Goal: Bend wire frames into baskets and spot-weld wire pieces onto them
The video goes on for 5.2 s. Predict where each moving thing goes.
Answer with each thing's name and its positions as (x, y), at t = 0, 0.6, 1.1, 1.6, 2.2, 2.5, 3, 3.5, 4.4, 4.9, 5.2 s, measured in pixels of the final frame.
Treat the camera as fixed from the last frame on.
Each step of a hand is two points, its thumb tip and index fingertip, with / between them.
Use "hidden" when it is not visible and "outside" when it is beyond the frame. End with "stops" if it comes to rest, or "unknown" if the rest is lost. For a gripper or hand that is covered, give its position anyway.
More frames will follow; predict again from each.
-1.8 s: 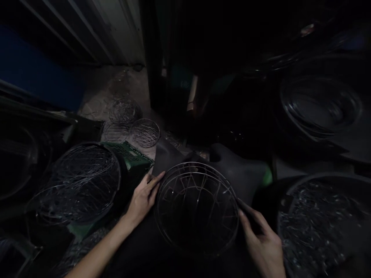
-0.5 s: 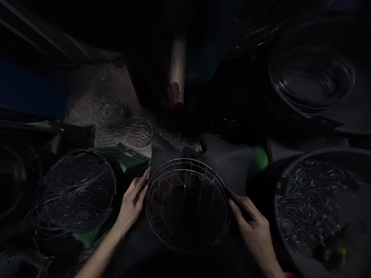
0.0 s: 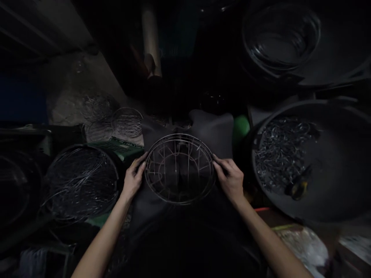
round wire basket frame: (180, 169) (180, 168) (179, 164) (179, 163) (176, 167) (177, 168) (170, 169) (176, 167) (172, 174) (179, 176) (174, 182)
left hand: (145, 164)/(146, 155) (148, 169)/(146, 156) (149, 164)/(150, 151) (146, 161)/(147, 150) (140, 164)/(148, 151) (139, 163)/(147, 150) (141, 166)/(144, 152) (153, 195)/(142, 158) (153, 140)/(159, 129) (151, 154)/(153, 144) (145, 155)/(150, 147)
right hand: (215, 164)/(211, 157) (217, 181)/(213, 164) (195, 196)/(215, 169) (193, 194)/(211, 172) (183, 195)/(213, 175) (182, 193)/(213, 175) (182, 193)/(210, 172) (181, 198)/(211, 174) (241, 220)/(256, 194) (235, 187)/(235, 170) (206, 170)/(208, 157)

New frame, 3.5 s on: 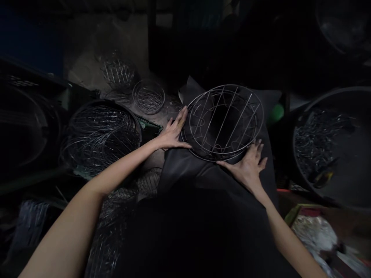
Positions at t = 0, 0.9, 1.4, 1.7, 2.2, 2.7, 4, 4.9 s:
round wire basket frame: (222, 124) (222, 126) (231, 128) (231, 128) (251, 115) (228, 128) (234, 129) (260, 109)
left hand: (191, 150)/(188, 109) (223, 76)/(217, 77) (212, 95)/(209, 91) (211, 90)/(210, 89) (205, 87)/(204, 85) (211, 94)/(214, 91) (245, 97)/(249, 74) (234, 114)/(259, 71)
right hand: (217, 159)/(254, 139) (318, 161)/(338, 139) (325, 122)/(323, 109) (278, 113)/(274, 107) (322, 108)/(357, 73) (273, 118)/(268, 110) (279, 136)/(267, 130) (294, 146)/(297, 147)

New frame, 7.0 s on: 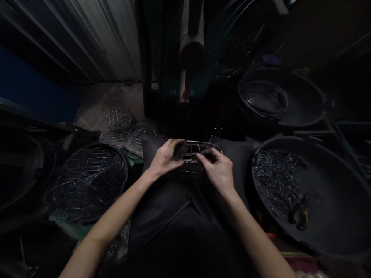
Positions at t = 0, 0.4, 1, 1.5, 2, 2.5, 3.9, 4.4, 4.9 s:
round wire basket frame: (196, 155) (194, 141) (191, 127) (189, 122) (189, 119) (188, 111) (187, 108) (196, 152) (195, 152)
small bent wire piece: (198, 151) (195, 138) (192, 126) (189, 120) (189, 118) (188, 109) hidden hidden hidden
left hand: (182, 159)/(185, 141) (178, 150)/(181, 129) (174, 139)/(175, 119) (172, 133)/(172, 113) (173, 131)/(173, 110) (172, 123)/(172, 102) (170, 120)/(170, 100) (189, 150)/(189, 132) (177, 162)/(171, 134)
right hand: (197, 153)/(200, 156) (195, 144)/(195, 146) (191, 134)/(191, 135) (188, 128)/(188, 129) (189, 125)/(188, 126) (187, 117)/(188, 118) (201, 121)/(202, 115) (260, 196)/(261, 194) (271, 192)/(278, 198)

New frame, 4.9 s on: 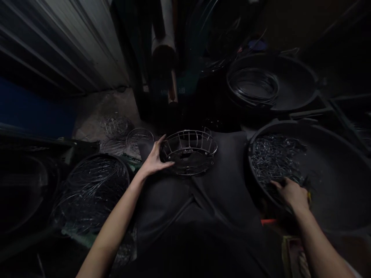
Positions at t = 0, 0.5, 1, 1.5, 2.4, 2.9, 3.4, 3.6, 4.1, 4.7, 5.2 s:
round wire basket frame: (189, 151) (189, 144) (191, 138) (177, 125) (173, 112) (174, 110) (189, 146) (188, 146) (186, 146) (186, 138) (181, 133)
small bent wire piece: hidden (281, 166) (196, 132) (179, 123) (173, 109) (173, 108) hidden hidden hidden hidden hidden
small bent wire piece: hidden hidden hidden hidden hidden hidden hidden hidden (288, 164) (202, 140) (184, 125)
left hand: (174, 163)/(164, 136) (173, 151)/(172, 127) (175, 145)/(183, 127) (166, 138)/(166, 119) (165, 124)/(161, 106) (163, 121)/(161, 105) (181, 147)/(182, 128) (177, 156)/(171, 131) (172, 153)/(166, 134) (176, 146)/(177, 125) (170, 142)/(169, 124)
right hand: (271, 179)/(278, 184) (275, 166)/(275, 164) (195, 134)/(198, 138) (178, 127)/(181, 130) (173, 113)/(175, 116) (172, 111)/(172, 114) (258, 174)/(262, 174) (259, 177)/(262, 177) (284, 163)/(286, 164) (206, 142)/(206, 143) (181, 130)/(185, 134)

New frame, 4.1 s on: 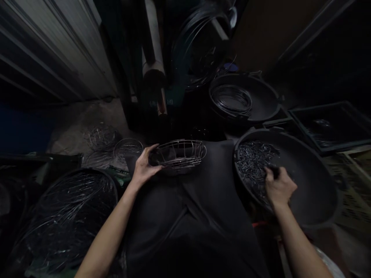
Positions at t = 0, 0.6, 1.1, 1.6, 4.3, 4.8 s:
round wire basket frame: (178, 155) (178, 148) (173, 143) (167, 136) hidden hidden
small bent wire piece: (268, 167) (193, 149) (175, 135) (168, 132) hidden hidden
left hand: (165, 163)/(158, 144) (169, 156)/(169, 135) (162, 153)/(162, 135) (159, 147)/(156, 129) unknown
right hand: (266, 166)/(267, 167) (198, 151)/(197, 152) (173, 141)/(177, 144) (168, 135)/(171, 139) (278, 155)/(277, 152) (272, 162)/(272, 159)

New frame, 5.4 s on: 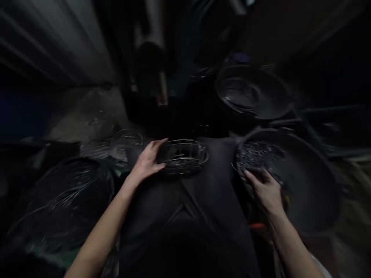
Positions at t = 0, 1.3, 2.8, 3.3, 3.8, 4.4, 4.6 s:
round wire basket frame: (181, 157) (166, 136) (153, 114) (164, 137) (173, 156) (170, 147) (169, 142)
small bent wire piece: (238, 168) (166, 129) hidden hidden hidden hidden hidden
small bent wire piece: hidden hidden hidden hidden (258, 179) (173, 146) (170, 134)
left hand: (162, 165)/(162, 141) (149, 146)/(156, 125) unknown
right hand: (242, 170)/(243, 169) (166, 133)/(170, 136) (156, 116)/(156, 114) (256, 167)/(260, 163) (257, 173)/(259, 180) (174, 148)/(178, 153) (169, 139)/(171, 142)

